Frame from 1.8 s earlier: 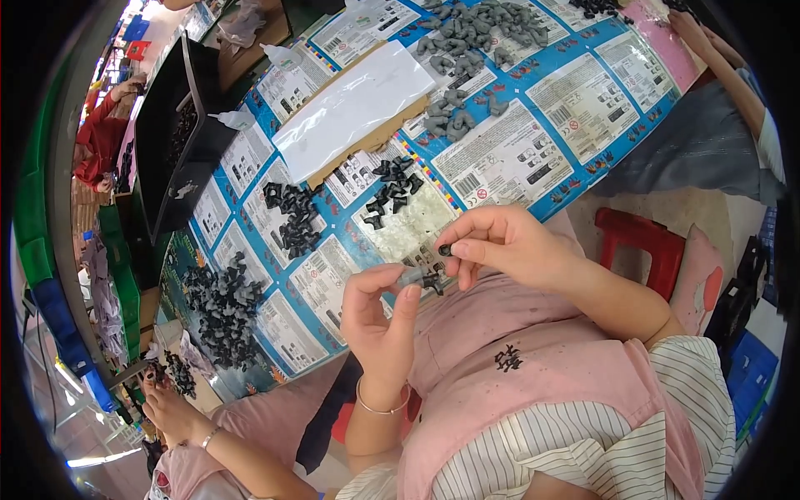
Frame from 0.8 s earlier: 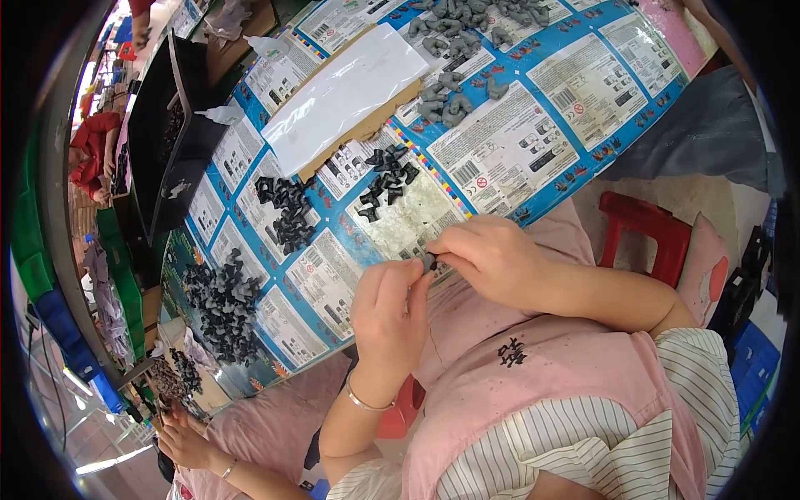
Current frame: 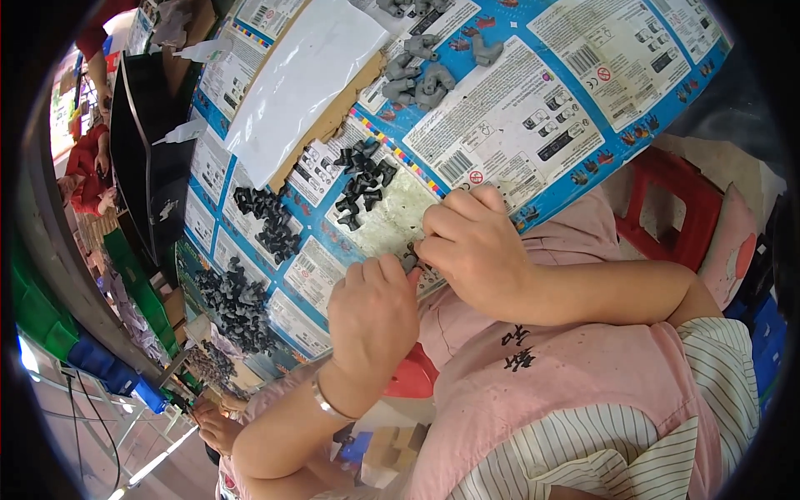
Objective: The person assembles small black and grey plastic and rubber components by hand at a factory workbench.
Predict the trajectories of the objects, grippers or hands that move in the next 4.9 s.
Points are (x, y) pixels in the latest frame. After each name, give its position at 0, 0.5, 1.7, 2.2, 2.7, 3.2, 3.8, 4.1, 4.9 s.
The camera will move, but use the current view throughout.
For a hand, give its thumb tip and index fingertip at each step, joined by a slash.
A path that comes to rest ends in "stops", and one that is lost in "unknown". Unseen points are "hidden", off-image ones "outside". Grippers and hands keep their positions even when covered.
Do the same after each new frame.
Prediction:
grey bent plastic piece: (409, 262) (414, 262) (337, 235) hidden hidden hidden hidden hidden hidden
grey bent plastic piece: hidden hidden hidden hidden (399, 106) (249, 142) (282, 87) (279, 87) (315, 228)
left hand: (414, 274)/(390, 281) (413, 275)/(395, 284) (338, 261)/(337, 266) (303, 203)/(291, 184) (390, 116)/(381, 99) (257, 145)/(243, 136) (283, 91)/(274, 85) (279, 89)/(269, 84) (287, 232)/(306, 208)
right hand: (432, 259)/(434, 259) (436, 261)/(440, 261) (454, 200)/(449, 187) (485, 116)/(479, 108) (471, 160)/(467, 154) (389, 182)/(389, 157) (413, 179)/(394, 166) (425, 176)/(402, 162) (402, 218)/(393, 192)

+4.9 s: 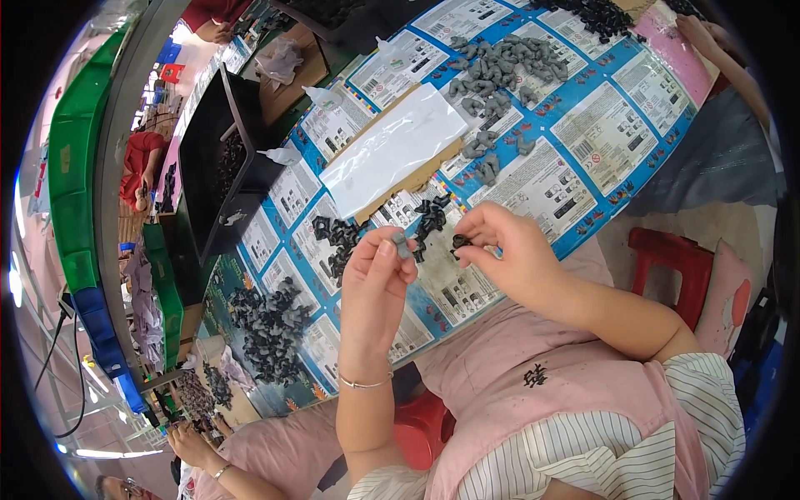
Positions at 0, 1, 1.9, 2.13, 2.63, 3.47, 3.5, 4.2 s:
grey bent plastic piece: (401, 245) (436, 270) (356, 312) (353, 318) (366, 316) (431, 309) stops
small black plastic piece: (460, 242) (450, 277) (371, 315) (368, 320) (381, 320) (441, 322) (442, 321) hidden
small black plastic piece: hidden hidden hidden (350, 263) (380, 276) (437, 300) (437, 300) hidden
left hand: (381, 242)/(397, 230) (442, 282)/(425, 276) (352, 318)/(352, 312) (348, 325)/(348, 318) (361, 322)/(360, 315) (431, 317)/(423, 309) (431, 317)/(424, 309) (429, 316)/(431, 309)
right hand: (462, 249)/(458, 231) (464, 288)/(463, 282) (382, 269)/(370, 268) (373, 270)/(360, 267) (449, 305)/(442, 300) (450, 303)/(447, 297) (449, 303)/(447, 298) (446, 313)/(449, 307)

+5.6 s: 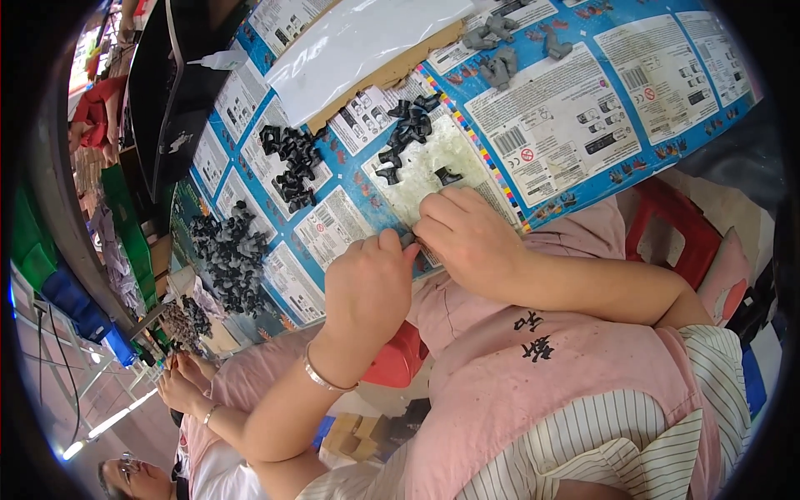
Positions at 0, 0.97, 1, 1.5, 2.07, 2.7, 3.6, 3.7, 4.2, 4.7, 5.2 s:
small black plastic piece: (448, 176) (449, 177) (449, 177) (450, 177) (453, 195) (453, 199) (455, 205) (455, 209) (453, 218) (458, 220) (461, 226)
grey bent plastic piece: hidden hidden hidden (357, 194) (326, 70) (334, 43) (416, 195) (427, 202) (434, 209) (432, 219) (441, 218)
left hand: (412, 250)/(389, 259) (494, 95)/(480, 70) (499, 92)/(486, 66) (366, 208)/(359, 191) (325, 83)/(317, 71) (333, 54)/(324, 44) (408, 205)/(400, 196) (420, 212)/(409, 203) (440, 225)/(417, 212) (425, 230)/(414, 223) (445, 234)/(422, 224)
right hand: (431, 246)/(428, 236) (471, 264)/(465, 260) (475, 263)/(469, 259) (457, 184)/(459, 170) (454, 203)/(452, 192) (438, 204)/(437, 195) (462, 210)/(464, 200) (463, 213)/(465, 203) (465, 224)/(466, 219) (466, 230)/(474, 226) (470, 232)/(471, 219)

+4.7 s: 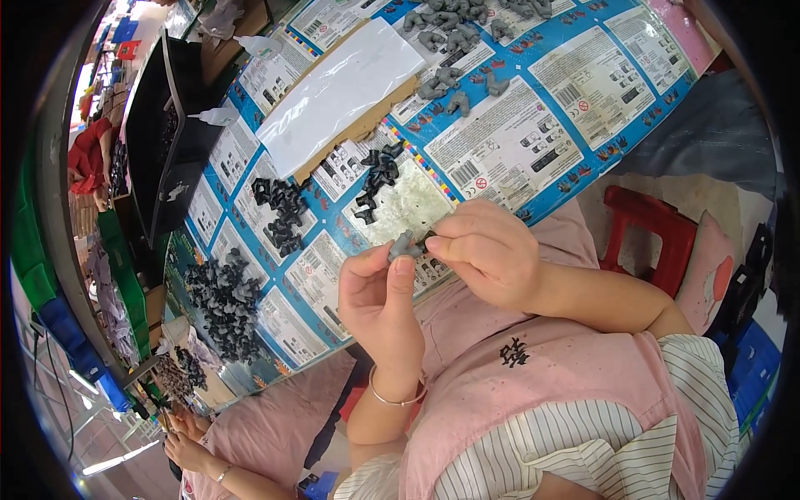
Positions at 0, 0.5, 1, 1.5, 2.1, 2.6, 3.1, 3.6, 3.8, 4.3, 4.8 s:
small black plastic piece: (425, 241) (428, 245) (430, 239) (428, 242) (435, 257) (442, 256) (466, 231) (471, 285) (469, 305) (472, 316) (476, 317)
grey bent plastic piece: (405, 246) (412, 244) (394, 250) (409, 244) (422, 259) (413, 242) (415, 272) (417, 294) (414, 287) (408, 277) hidden
left hand: (399, 256)/(389, 251) (417, 258)/(396, 251) (397, 262)/(377, 253) (415, 259)/(391, 250) (432, 269)/(405, 267) (392, 245)/(400, 264) (360, 261)/(365, 263) (416, 304)/(411, 282) (410, 301)/(408, 283) (405, 285)/(401, 269) (401, 290)/(399, 269)
right hand: (436, 253)/(440, 246) (439, 253)/(437, 239) (438, 247)/(431, 228) (438, 250)/(429, 230) (453, 257)/(446, 249) (450, 265)/(440, 245) (473, 244)/(457, 227) (478, 290)/(458, 275) (478, 312)/(459, 296) (482, 320)/(466, 302) (487, 323)/(465, 307)

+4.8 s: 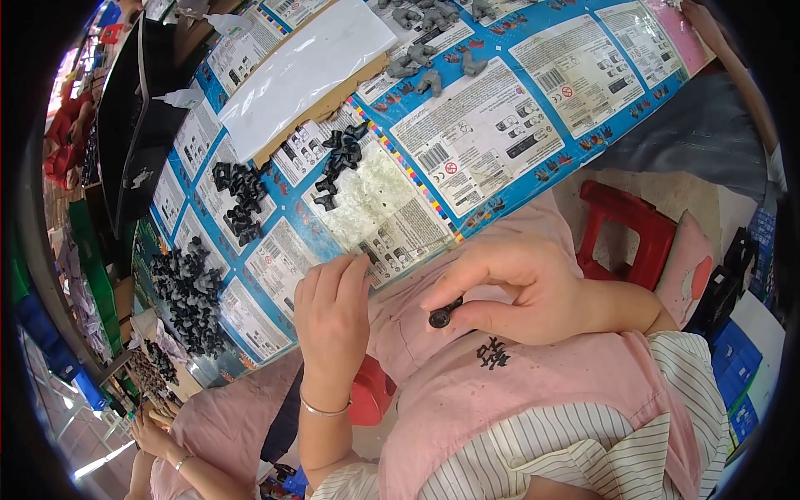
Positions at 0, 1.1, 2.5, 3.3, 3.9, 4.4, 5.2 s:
small black plastic piece: (442, 315) (411, 268) (403, 257) (369, 249) (381, 250) (363, 254) (335, 260)
grey bent plastic piece: hidden (392, 278) (397, 267) (361, 263) (375, 258) (359, 266) (334, 280)
left hand: (364, 282)/(362, 259) (383, 296)/(372, 278) (398, 272)/(382, 272) (368, 275)/(353, 259) (379, 272)/(356, 273) (383, 260)/(367, 266) (317, 278)/(356, 295)
right hand: (455, 322)/(430, 304) (421, 275)/(411, 260) (418, 268)/(413, 257) (387, 259)/(379, 247) (396, 254)/(390, 246) (407, 247)/(398, 239) (376, 156)/(361, 143)

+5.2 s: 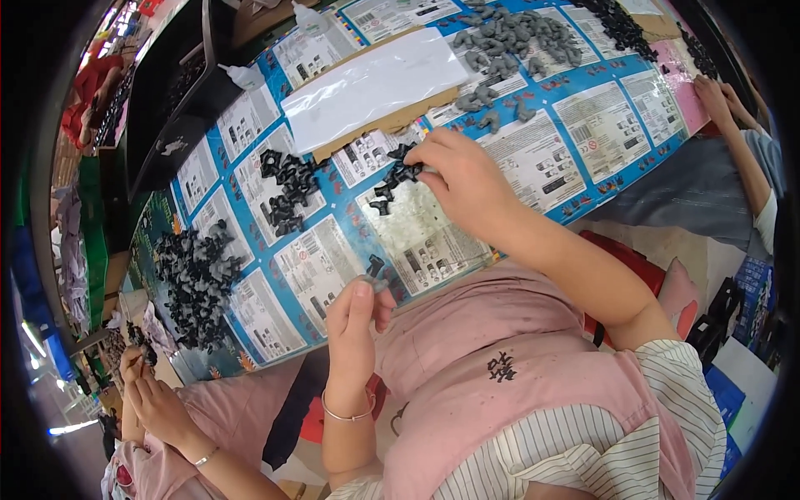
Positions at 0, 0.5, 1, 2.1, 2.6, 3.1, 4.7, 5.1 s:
small black plastic piece: (375, 265) (394, 296) (410, 311) (404, 290) (416, 295) (424, 305) hidden hidden
grey bent plastic piece: (371, 284) (396, 311) (414, 329) (399, 304) (408, 310) (416, 320) hidden hidden
small black plastic piece: (414, 167) (456, 242) (440, 282) (423, 295) (423, 312) (439, 313) hidden hidden
grey bent plastic piece: hidden hidden hidden hidden hidden hidden (473, 101) (390, 162)
left hand: (357, 279)/(388, 302) (372, 302)/(406, 318) (391, 314)/(416, 355) (394, 305)/(401, 322) (412, 314)/(412, 321) (417, 324)/(416, 309) (492, 141)/(478, 130) (389, 177)/(383, 155)
right hand: (426, 176)/(417, 161) (456, 259)/(450, 238) (437, 299)/(425, 273) (438, 301)/(433, 291) (443, 323)/(434, 311) (451, 334)/(442, 321) (518, 215)/(512, 204) (504, 198)/(498, 190)

